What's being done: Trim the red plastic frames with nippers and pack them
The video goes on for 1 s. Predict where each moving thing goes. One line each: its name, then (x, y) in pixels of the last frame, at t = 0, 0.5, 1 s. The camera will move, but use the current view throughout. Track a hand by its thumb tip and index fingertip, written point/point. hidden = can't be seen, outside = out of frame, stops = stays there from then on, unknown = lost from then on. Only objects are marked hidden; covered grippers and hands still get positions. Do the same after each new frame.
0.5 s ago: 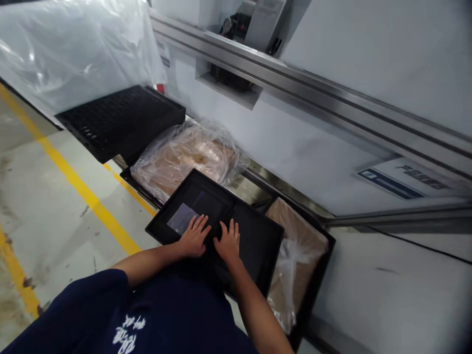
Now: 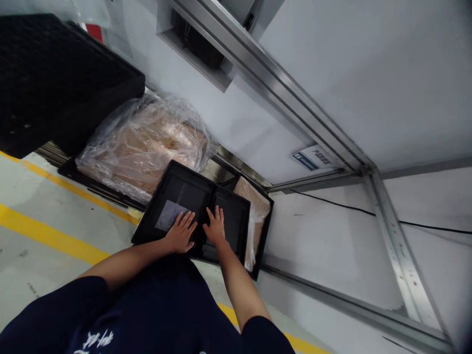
black folding plastic crate: (195, 214) (199, 218) (223, 229)
left hand: (193, 244)/(197, 223) (190, 249)/(196, 232) (211, 248)/(212, 244)
right hand: (207, 224)/(207, 209) (213, 227)/(211, 219) (287, 249)/(283, 238)

